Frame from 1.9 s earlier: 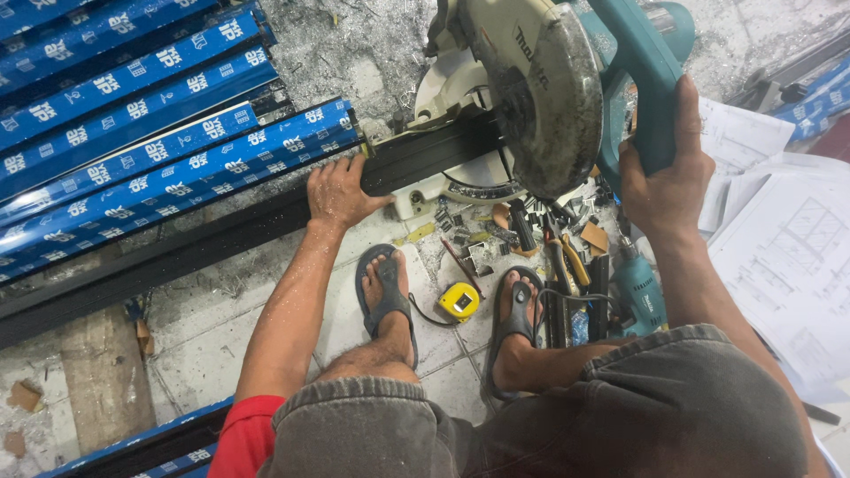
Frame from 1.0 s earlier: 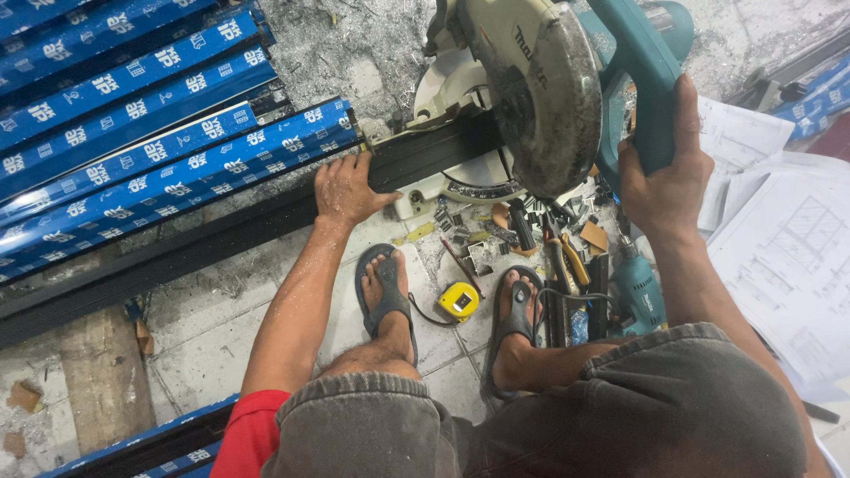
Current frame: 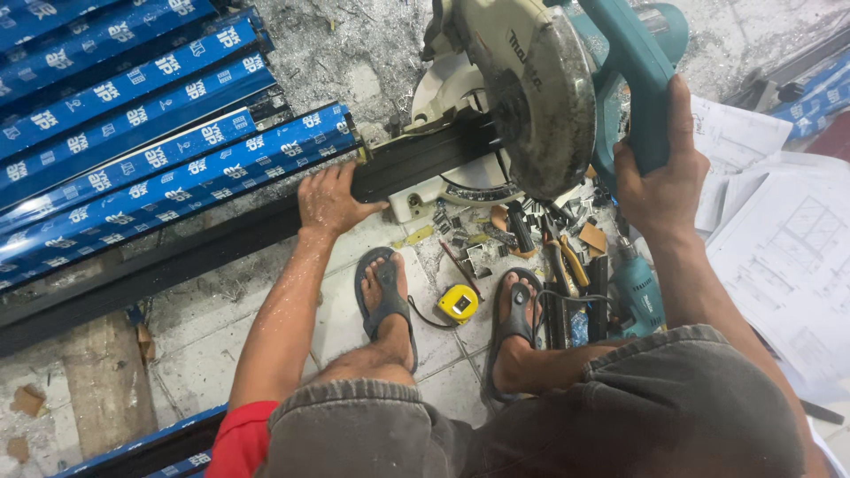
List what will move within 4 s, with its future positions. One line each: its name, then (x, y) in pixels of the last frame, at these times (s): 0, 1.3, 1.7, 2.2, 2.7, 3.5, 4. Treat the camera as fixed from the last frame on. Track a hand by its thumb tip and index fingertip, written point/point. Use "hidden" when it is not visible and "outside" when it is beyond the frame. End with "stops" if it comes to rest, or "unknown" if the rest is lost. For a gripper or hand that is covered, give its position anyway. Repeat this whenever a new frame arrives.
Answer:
long black aluminium profile: (239, 235) (218, 262) (233, 247) (246, 226) (253, 219) (267, 213) (279, 209)
Makita mitre saw with teal handle: (551, 101) (557, 79) stops
short black aluminium profile offcut: (478, 260) (478, 260) (476, 254) (448, 169) (441, 169) (438, 174) (435, 176)
left hand: (387, 205)/(352, 162) (367, 236)/(331, 192) (432, 207)/(408, 161) (453, 203)/(424, 138) (451, 191)/(426, 134) (448, 192)/(430, 145) (445, 192)/(431, 145)

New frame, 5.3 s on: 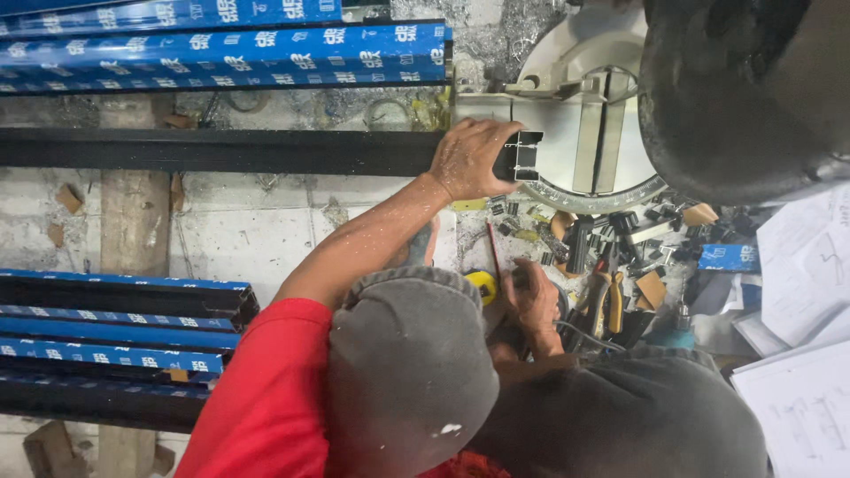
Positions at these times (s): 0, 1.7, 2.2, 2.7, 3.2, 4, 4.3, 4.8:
long black aluminium profile: (266, 151) (299, 128) (299, 126) (299, 126) (296, 122) stops
Makita mitre saw with teal handle: (737, 93) (757, 84) (760, 129) (743, 131) stops
short black aluminium profile offcut: (522, 157) (478, 225) stops
left hand: (519, 186)/(526, 125) (484, 163)/(457, 87) (480, 161)/(466, 82) (485, 157)/(460, 85) stops
right hand: (505, 274)/(515, 261) outside outside (836, 239)/outside (827, 238)/outside (824, 241)/outside (821, 241)/outside (818, 239)/outside

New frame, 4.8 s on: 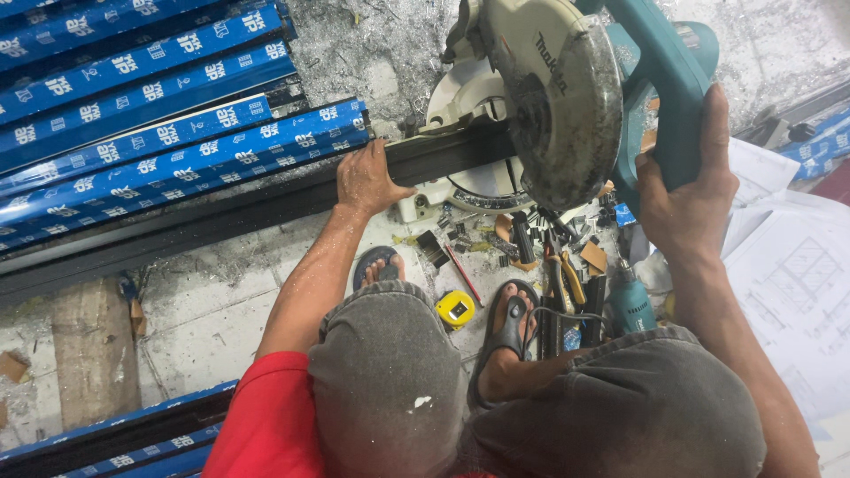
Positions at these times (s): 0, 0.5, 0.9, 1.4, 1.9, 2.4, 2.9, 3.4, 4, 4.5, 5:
left hand: (417, 191)/(383, 141) (418, 191)/(383, 141) (418, 190)/(376, 146) (418, 191)/(378, 150) (419, 190)/(378, 154) stops
right hand: (649, 157)/(720, 87) (651, 157)/(720, 87) (649, 156)/(720, 89) (649, 160)/(721, 93) (645, 161)/(719, 96) (645, 162)/(719, 99) (644, 164)/(719, 103) (644, 164)/(718, 105) stops

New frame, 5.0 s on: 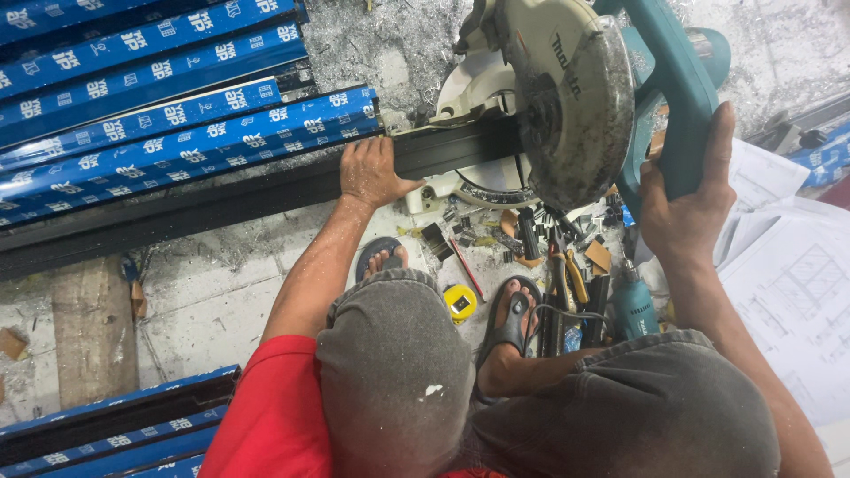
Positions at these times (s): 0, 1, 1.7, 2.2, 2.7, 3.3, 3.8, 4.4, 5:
long black aluminium profile: (252, 198) (253, 198) (250, 200) (219, 225) (219, 229) (249, 209) (271, 197) (278, 192) (304, 183)
Makita mitre saw with teal handle: (584, 108) (583, 108) (587, 99) (607, 84) (612, 64) stops
short black aluminium profile offcut: (437, 242) (437, 242) (437, 242) (437, 242) (437, 242) (449, 229) (469, 170) (469, 172) (465, 177)
left hand: (428, 181)/(386, 147) (429, 181)/(386, 149) (426, 182)/(384, 146) (370, 214)/(329, 173) (411, 218)/(383, 169) (435, 208)/(408, 163) (475, 206)/(457, 145) (474, 196)/(460, 141) (470, 196)/(464, 145)
right hand: (656, 164)/(735, 107) (655, 164)/(734, 107) (667, 152)/(746, 80) (734, 34)/(767, 44) unknown

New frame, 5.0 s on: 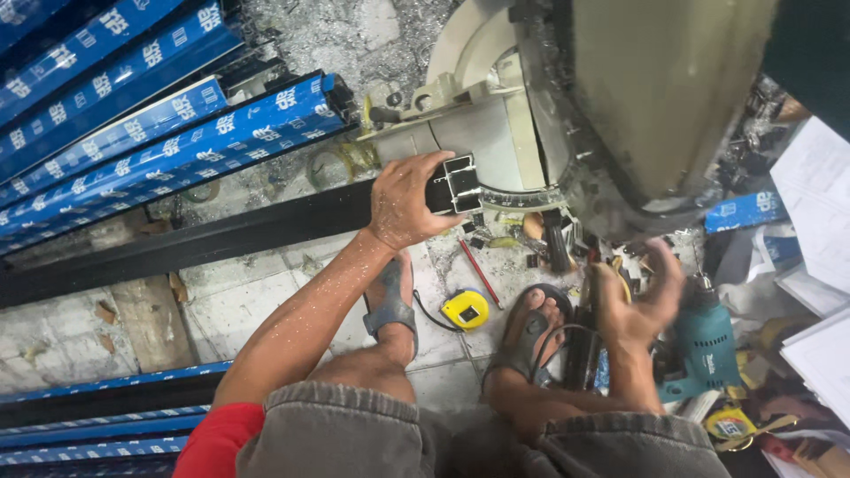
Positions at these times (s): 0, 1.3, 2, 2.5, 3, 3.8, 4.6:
long black aluminium profile: (236, 232) (219, 256) (193, 256) (194, 247) (188, 252) (185, 255) (179, 267)
teal corded electric drill: (704, 345) (698, 319) (635, 311) (497, 294) (460, 241) (446, 242) (438, 235)
right hand: (597, 264)/(653, 240) (818, 390)/(834, 415) unknown

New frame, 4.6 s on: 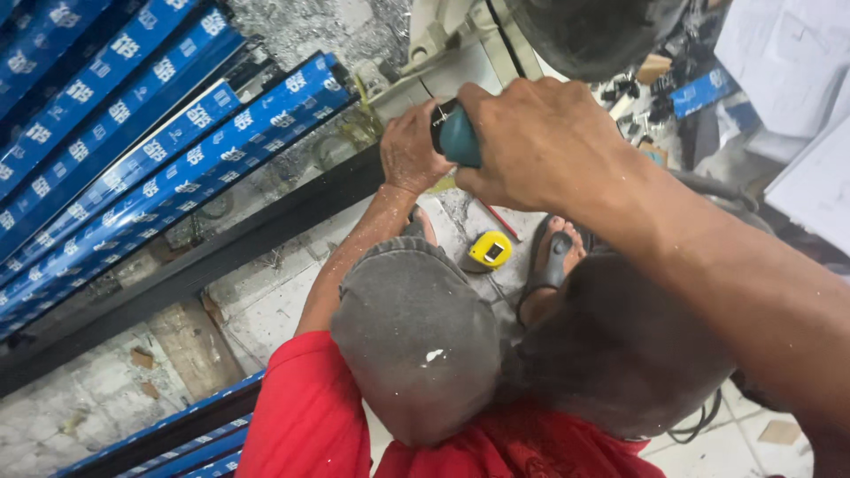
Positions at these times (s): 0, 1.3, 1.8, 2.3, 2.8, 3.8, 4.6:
long black aluminium profile: (228, 252) (209, 266) (209, 269) (215, 264) (203, 267) stops
teal corded electric drill: (465, 135) (460, 136) (462, 134) (462, 134) (474, 126) (464, 96) (447, 103)
left hand: (456, 150)/(439, 101) (442, 135)/(431, 105) (447, 142)/(433, 106) (454, 158)/(437, 108) (445, 150)/(432, 100) (452, 140)/(431, 111) (442, 136)/(435, 136)
right hand: (465, 170)/(492, 121) (458, 164)/(483, 114) (458, 161)/(482, 115) (463, 165)/(481, 127) (473, 154)/(507, 110) (472, 133)/(496, 80) (446, 138)/(475, 83)

